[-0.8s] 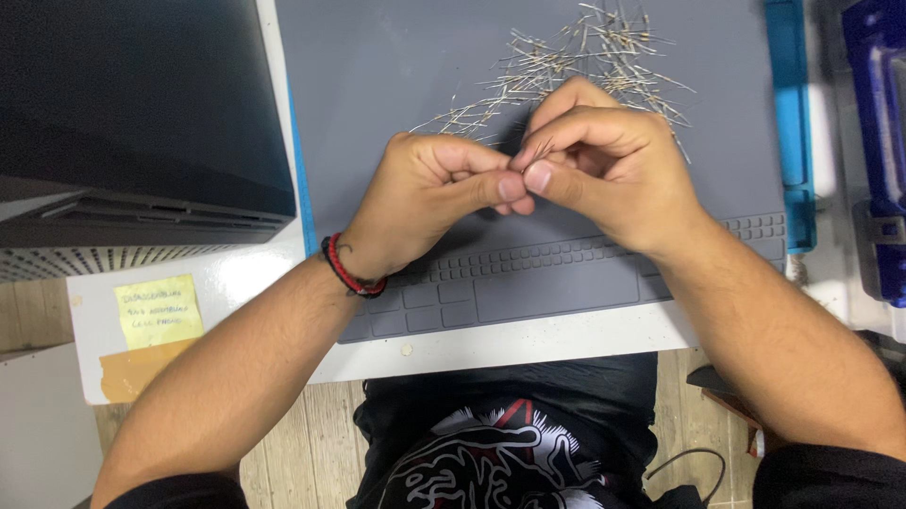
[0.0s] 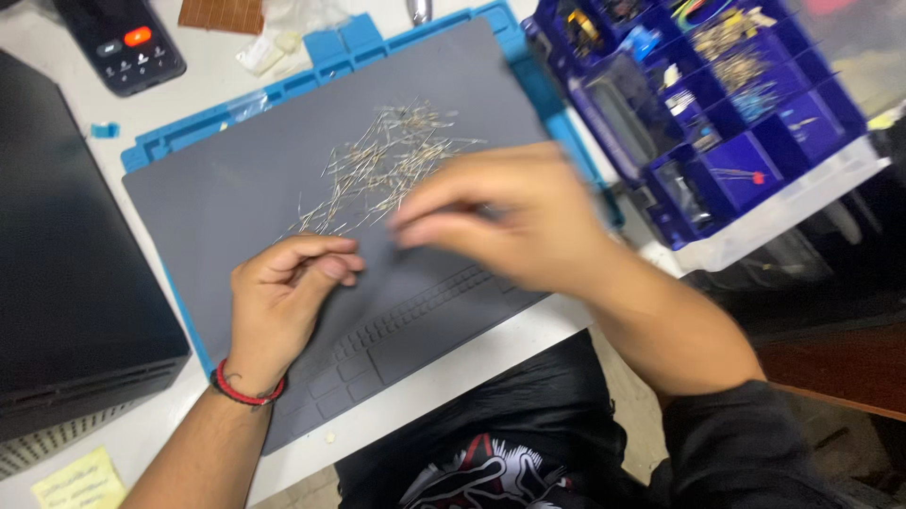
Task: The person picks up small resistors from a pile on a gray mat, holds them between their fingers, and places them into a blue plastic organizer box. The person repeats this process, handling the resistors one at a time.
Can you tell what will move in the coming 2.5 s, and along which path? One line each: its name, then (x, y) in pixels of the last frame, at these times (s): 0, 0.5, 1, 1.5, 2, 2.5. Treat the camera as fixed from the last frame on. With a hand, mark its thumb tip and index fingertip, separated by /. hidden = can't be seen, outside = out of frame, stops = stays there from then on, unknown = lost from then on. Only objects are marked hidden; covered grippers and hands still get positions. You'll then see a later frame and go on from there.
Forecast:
small resistor: (392, 230) (735, 36) hidden hidden hidden hidden
left hand: (344, 256)/(352, 246) (305, 237)/(339, 254) (302, 236)/(333, 250) (267, 233)/(280, 214) (312, 243)/(307, 249) (318, 239)/(317, 229)
right hand: (400, 235)/(393, 223) (751, 19)/(747, 30) (715, 40)/(711, 37) (580, 138)/(538, 98) (328, 230)/(320, 214) (323, 229)/(330, 226)

